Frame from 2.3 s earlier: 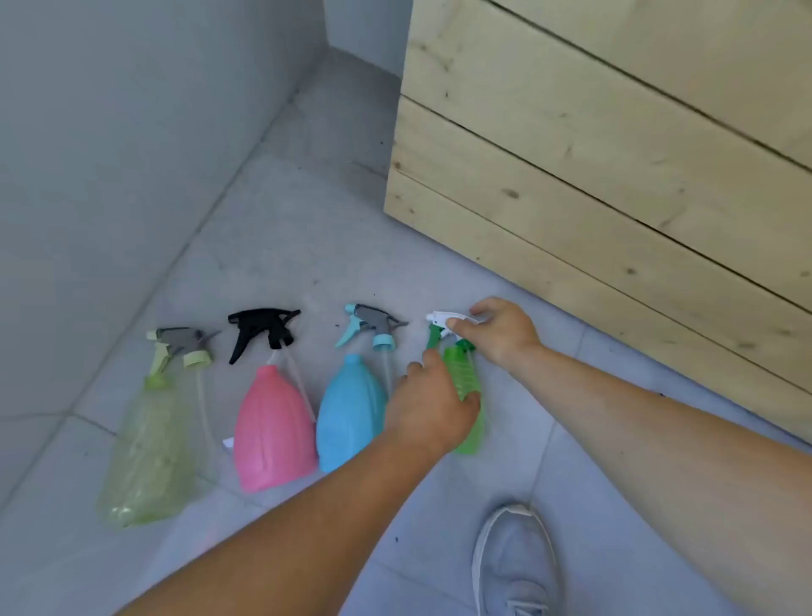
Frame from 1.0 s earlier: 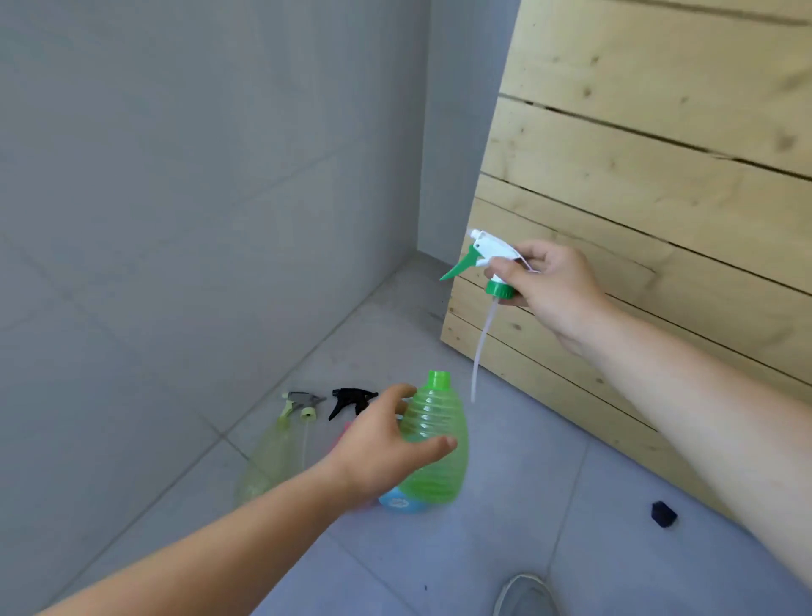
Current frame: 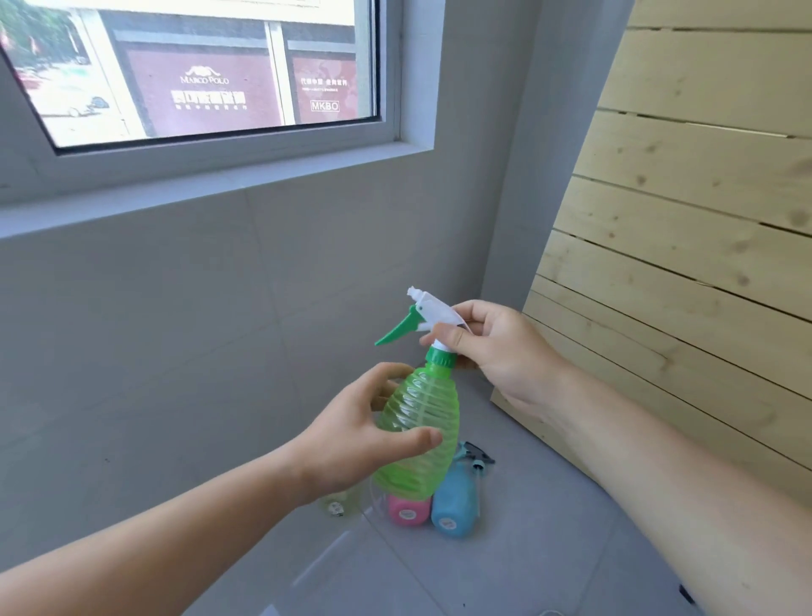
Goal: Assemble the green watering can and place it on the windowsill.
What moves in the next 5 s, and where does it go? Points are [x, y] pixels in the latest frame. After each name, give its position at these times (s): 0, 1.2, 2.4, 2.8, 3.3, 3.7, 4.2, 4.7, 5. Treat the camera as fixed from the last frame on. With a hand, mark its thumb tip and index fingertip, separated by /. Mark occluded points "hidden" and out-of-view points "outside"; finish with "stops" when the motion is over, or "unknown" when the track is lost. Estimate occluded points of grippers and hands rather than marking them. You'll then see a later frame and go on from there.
green ribbed bottle: [419, 429] [429, 433] [421, 413] [422, 415] [410, 404] [380, 351] [362, 174] [356, 130] [352, 126]
white and green spray head: [433, 315] [455, 316] [439, 307] [445, 306] [423, 299] [356, 236] [341, 44] [341, 28] [337, 31]
left hand: [438, 436]/[424, 380] [445, 429]/[445, 382] [441, 414]/[422, 378] [441, 408]/[425, 378] [428, 405]/[414, 382] [369, 319]/[378, 322] [357, 157]/[342, 146] [357, 106]/[335, 103] [350, 106]/[325, 101]
right hand: [437, 326]/[434, 324] [430, 341]/[437, 339] [426, 341]/[429, 322] [434, 339]/[442, 343] [426, 339]/[423, 336] [393, 336]/[383, 315] [369, 156]/[380, 148] [362, 106]/[370, 98] [356, 106]/[370, 94]

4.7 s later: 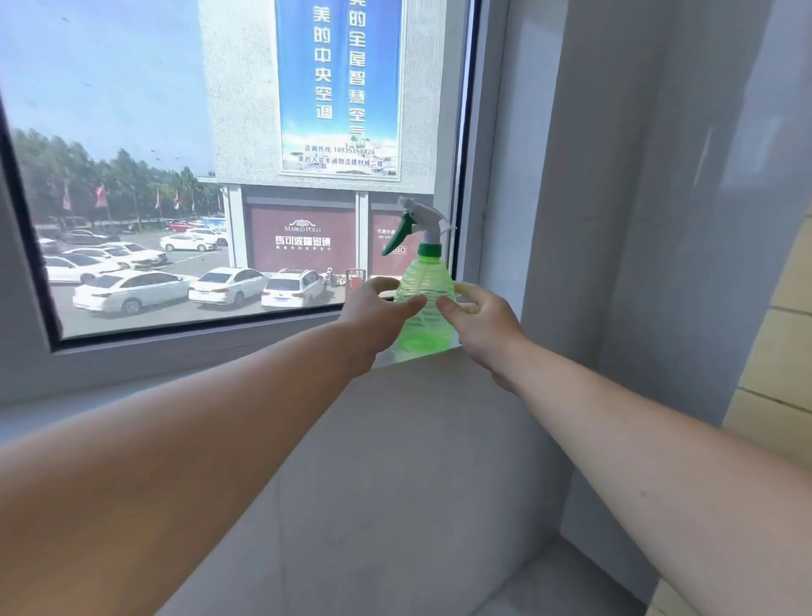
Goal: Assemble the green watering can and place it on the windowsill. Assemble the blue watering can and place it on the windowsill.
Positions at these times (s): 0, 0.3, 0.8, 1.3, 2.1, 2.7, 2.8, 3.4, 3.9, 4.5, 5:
white and green spray head: [424, 218] [418, 228] [433, 339] stops
grey and blue spray head: outside outside outside outside outside outside outside outside [717, 595] outside outside
left hand: [433, 294]/[406, 285] [424, 291]/[395, 280] [454, 356]/[433, 353] outside outside outside outside outside outside outside outside
right hand: [439, 294]/[448, 281] [431, 292]/[448, 276] [507, 376]/[508, 381] outside outside outside outside outside outside/[707, 604] outside outside

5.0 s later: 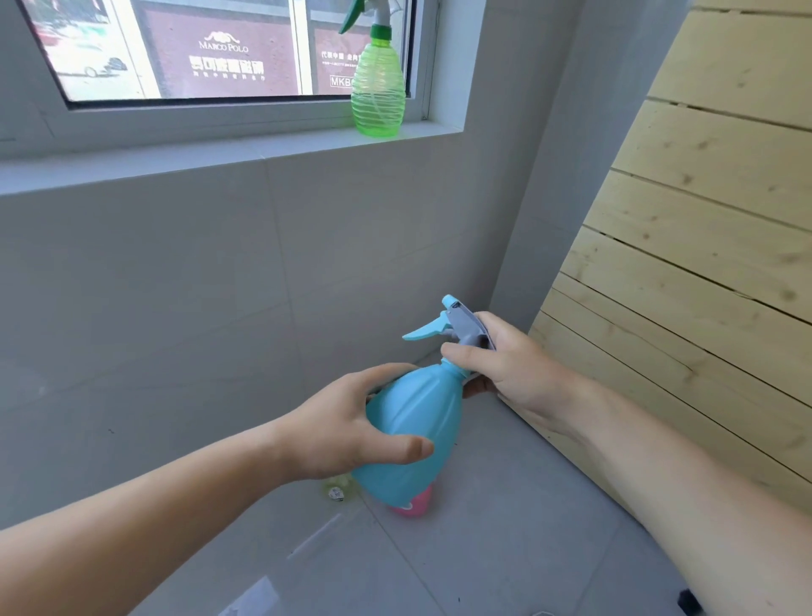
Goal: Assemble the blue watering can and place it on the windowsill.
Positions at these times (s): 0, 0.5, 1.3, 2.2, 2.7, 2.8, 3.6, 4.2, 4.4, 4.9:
grey and blue spray head: [462, 324] [471, 336] [473, 345] [487, 370] [496, 379] [487, 371] [472, 344] [489, 368] stops
left hand: [426, 444]/[437, 386] [428, 446]/[427, 387] [430, 444]/[432, 404] [427, 464]/[428, 396] [423, 462]/[427, 393] [418, 457]/[422, 394] [432, 447]/[426, 378] [429, 463]/[429, 396] [432, 463]/[433, 399] [429, 455]/[435, 400]
right hand: [440, 346]/[439, 331] [447, 338]/[451, 323] [460, 346]/[450, 350] [472, 380]/[462, 369] [472, 351]/[451, 371] [488, 336]/[453, 365] [487, 315]/[472, 319] [478, 336]/[467, 361] [471, 332]/[475, 369] [466, 331]/[489, 375]

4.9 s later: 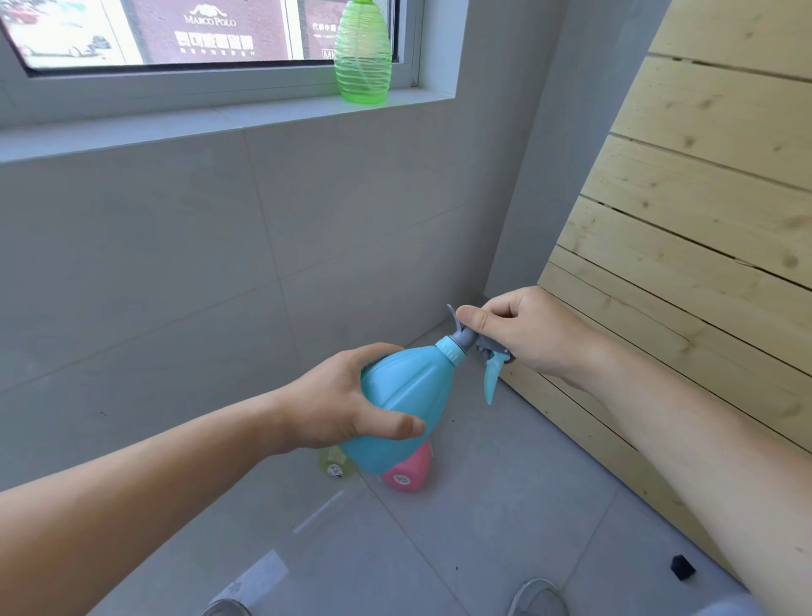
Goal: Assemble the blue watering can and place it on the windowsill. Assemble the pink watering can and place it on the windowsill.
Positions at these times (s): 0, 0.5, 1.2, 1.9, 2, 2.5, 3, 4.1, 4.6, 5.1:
blue bottle: [402, 406] [394, 400] [385, 321] [354, 183] [350, 164] [283, 36] [283, 45] stops
grey and blue spray head: [483, 342] [476, 341] [402, 197] [352, 31] [348, 9] outside outside outside stops
left hand: [417, 430]/[424, 374] [421, 427]/[415, 358] [386, 289]/[384, 278] [364, 198]/[341, 144] [350, 179]/[336, 120] [302, 43]/[267, 10] [297, 42]/[279, 39] [351, 204]/[336, 202] [419, 425]/[395, 415] [426, 440]/[403, 441]
right hand: [455, 303]/[479, 348] [452, 305]/[462, 343] [421, 292]/[396, 273] [403, 163]/[374, 164] [389, 151]/[377, 148] [296, 9]/[305, 4] [297, 27]/[303, 3] [398, 212]/[401, 207] [432, 398]/[436, 404] [414, 406]/[425, 402]

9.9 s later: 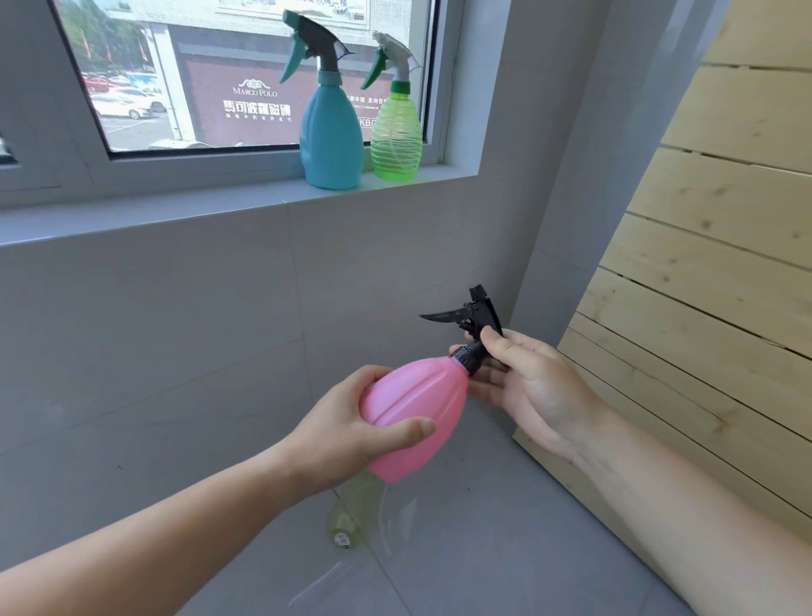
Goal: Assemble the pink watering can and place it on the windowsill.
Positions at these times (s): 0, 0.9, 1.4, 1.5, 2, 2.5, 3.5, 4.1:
pink bottle: [414, 415] [421, 423] [425, 427] [433, 419] [415, 458] [425, 439] [416, 447] [426, 424]
black spray head: [477, 318] [495, 304] [490, 315] [490, 319] [477, 339] [501, 321] [500, 339] [485, 343]
right hand: [481, 333]/[463, 344] [477, 343]/[455, 331] [480, 349]/[468, 344] [473, 350]/[470, 347] [463, 377]/[442, 365] [488, 359]/[468, 338] [482, 378]/[462, 360] [466, 360]/[466, 372]

